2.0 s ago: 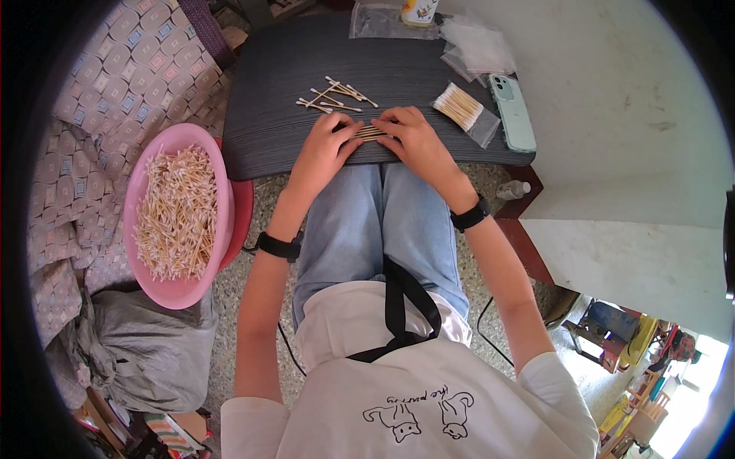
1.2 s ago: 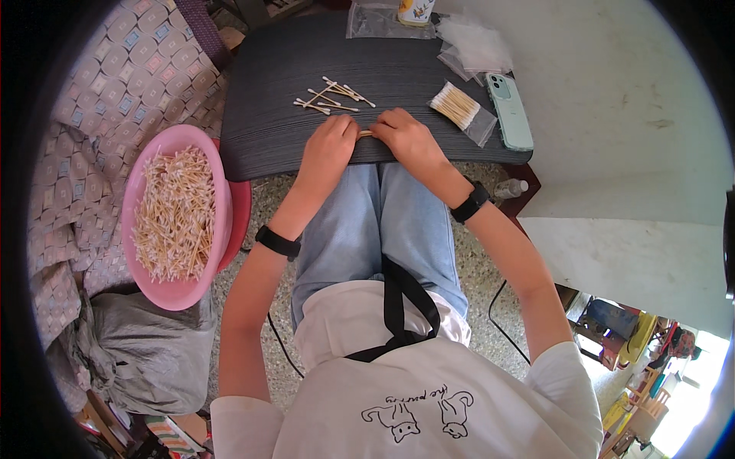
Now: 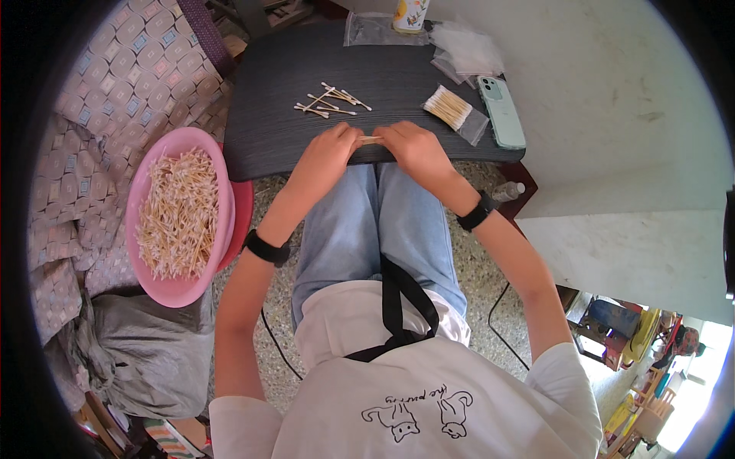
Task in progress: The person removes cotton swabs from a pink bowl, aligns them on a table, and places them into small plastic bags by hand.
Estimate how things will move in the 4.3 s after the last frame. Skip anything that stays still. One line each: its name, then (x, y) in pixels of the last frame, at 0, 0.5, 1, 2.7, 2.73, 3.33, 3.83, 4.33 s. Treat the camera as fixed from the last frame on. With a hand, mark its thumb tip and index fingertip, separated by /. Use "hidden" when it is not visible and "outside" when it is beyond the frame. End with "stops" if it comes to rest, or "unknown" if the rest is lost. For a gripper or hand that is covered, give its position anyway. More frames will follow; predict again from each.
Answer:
small bundle of cotton swabs: (370, 140) (384, 168) (401, 170) (453, 144) (453, 144) (453, 141) hidden hidden
clear zip bag of cotton swabs: (454, 112) (454, 112) (454, 112) (443, 120) stops
left hand: (354, 144)/(356, 135) (374, 175)/(383, 164) (391, 173)/(395, 167) (440, 146)/(438, 142) (440, 146)/(438, 142) (441, 147)/(439, 140) (441, 150)/(447, 131) (439, 148)/(446, 129)
right hand: (385, 146)/(381, 137) (397, 166)/(385, 158) (409, 179)/(406, 166) (459, 153)/(457, 155) (458, 154)/(457, 155) (456, 149)/(454, 154) (453, 139)/(454, 149) (453, 143)/(451, 145)

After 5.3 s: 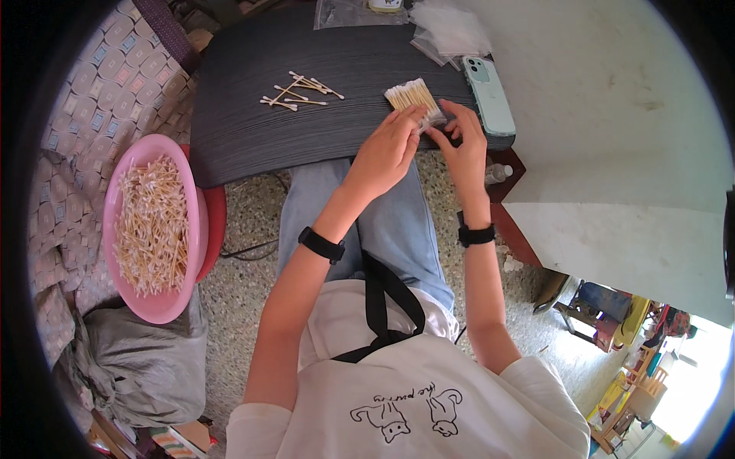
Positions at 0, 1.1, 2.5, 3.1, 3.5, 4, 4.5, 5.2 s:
clear zip bag of cotton swabs: (416, 104) (414, 107) (414, 106) (414, 106) (414, 108) (414, 123) (396, 140) (398, 145)
left hand: (417, 133)/(416, 126) (417, 139)/(413, 116) (421, 143)/(420, 115) (416, 142)/(423, 115) (409, 140)/(412, 106) (391, 112)/(373, 81) (392, 150)/(371, 126) (391, 146)/(379, 134)
right hand: (434, 126)/(441, 113) (434, 126)/(434, 111) (429, 120)/(432, 110) (427, 123)/(428, 111) (429, 119)/(431, 101) (430, 124)/(432, 103) (411, 142)/(411, 117) (401, 140)/(400, 122)

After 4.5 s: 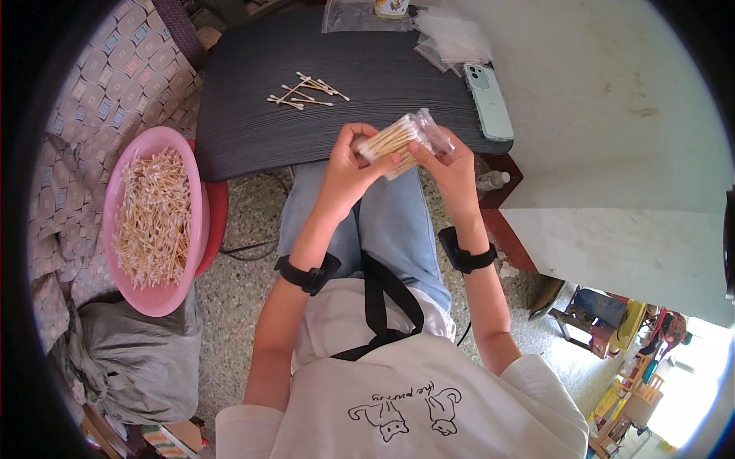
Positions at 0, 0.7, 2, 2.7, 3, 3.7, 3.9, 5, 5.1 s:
clear zip bag of cotton swabs: (399, 142) (400, 147) (396, 122) stops
left hand: (394, 152)/(374, 128) (393, 148)/(382, 137) (384, 104)/(401, 105) (380, 103)/(402, 99) (375, 108)/(401, 106) (397, 126)/(396, 104) (397, 126)/(397, 104) (385, 105)/(388, 110) (385, 104)/(388, 109)
right hand: (413, 144)/(413, 121) (403, 142)/(403, 125) (401, 112)/(389, 107) (413, 101)/(393, 103) (410, 108)/(396, 108) (401, 122)/(402, 101) (402, 122)/(402, 101) (407, 107)/(386, 98) (403, 108)/(384, 99)

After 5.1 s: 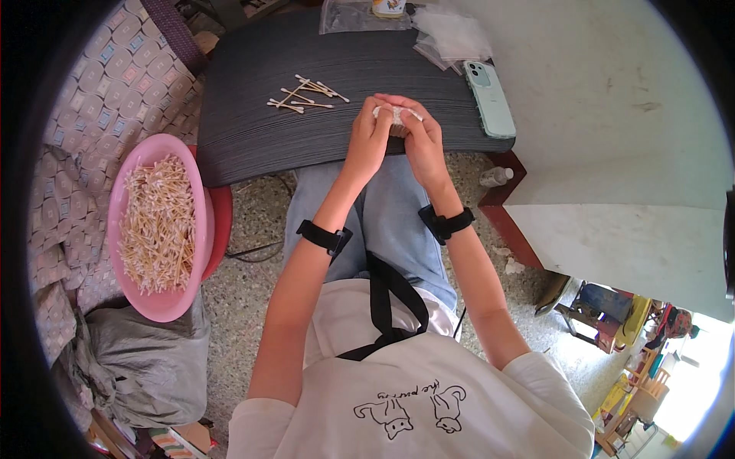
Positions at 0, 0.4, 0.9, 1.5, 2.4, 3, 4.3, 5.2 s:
clear zip bag of cotton swabs: (397, 120) (391, 120) (393, 127) (388, 141) (410, 138) (415, 137) (403, 141) (415, 126)
left hand: (386, 104)/(389, 109) (381, 98)/(385, 99) (385, 103)/(384, 101) (382, 99)/(383, 99) (406, 131)/(403, 116) (404, 134)/(400, 110) (385, 99)/(387, 98) (384, 109)/(382, 97)
right hand: (404, 108)/(385, 99) (412, 101)/(394, 93) (411, 103)/(399, 112) (403, 108)/(398, 109) (416, 120)/(409, 113) (411, 130)/(408, 112) (425, 104)/(412, 105) (430, 105)/(428, 104)

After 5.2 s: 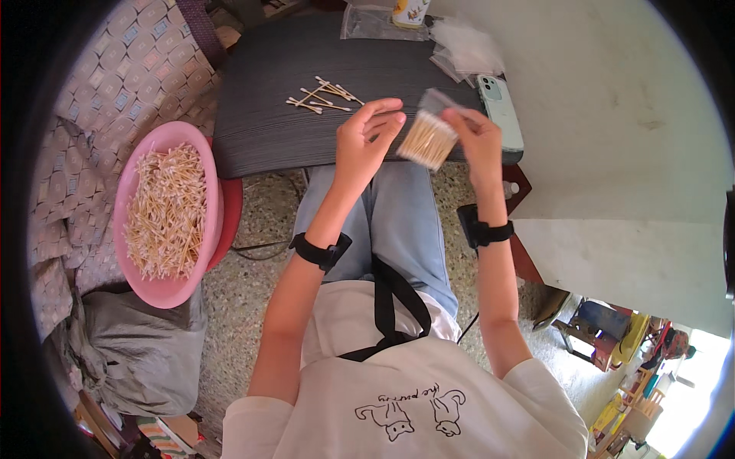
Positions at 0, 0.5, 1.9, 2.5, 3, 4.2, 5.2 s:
clear zip bag of cotton swabs: (431, 132) (461, 111) stops
small bundle of cotton swabs: (333, 94) (333, 94) (331, 102) (351, 121) (356, 122) (369, 127) (365, 128)
single wooden cotton swab: hidden hidden hidden hidden hidden (370, 111) (376, 94)
left hand: (400, 115)/(399, 104) (307, 112)/(306, 97) (314, 117)/(315, 93) (342, 133)/(343, 101) unknown
right hand: (443, 115)/(441, 114) (420, 99)/(422, 82) (346, 107)/(347, 102) (366, 142)/(360, 116) (364, 145)/(359, 114) (383, 142)/(380, 110) (384, 116)/(375, 99)

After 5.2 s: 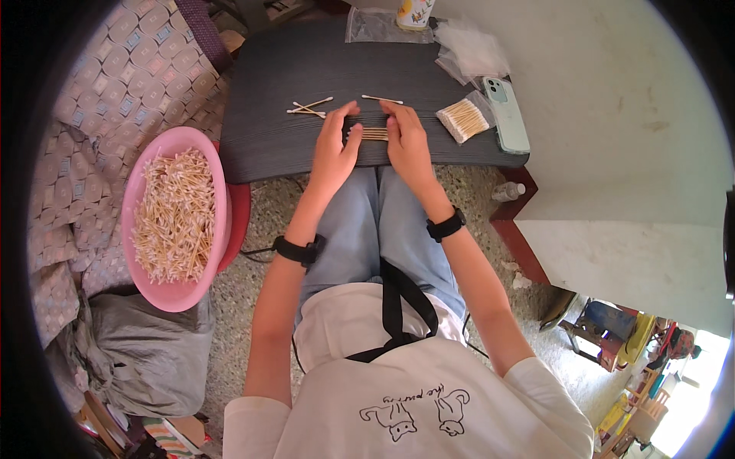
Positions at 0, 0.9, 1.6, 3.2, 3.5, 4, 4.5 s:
clear zip bag of cotton swabs: (466, 117) (466, 117) (466, 117) (418, 144) (421, 144) (415, 139) (402, 133)
small bundle of cotton swabs: (373, 133) (373, 135) (371, 138) (466, 144) (457, 151) (460, 158) (452, 153)
left hand: (362, 128)/(359, 106) (366, 143)/(366, 126) (361, 143)/(359, 136) (413, 165)/(410, 135) (430, 165)/(420, 126) (439, 158)/(436, 129) (427, 147)/(419, 148)
right hand: (391, 120)/(382, 104) (384, 142)/(380, 129) (388, 146)/(384, 138) (471, 150)/(465, 155) (463, 159)/(457, 167) (466, 164)/(458, 174) (460, 160)/(452, 168)

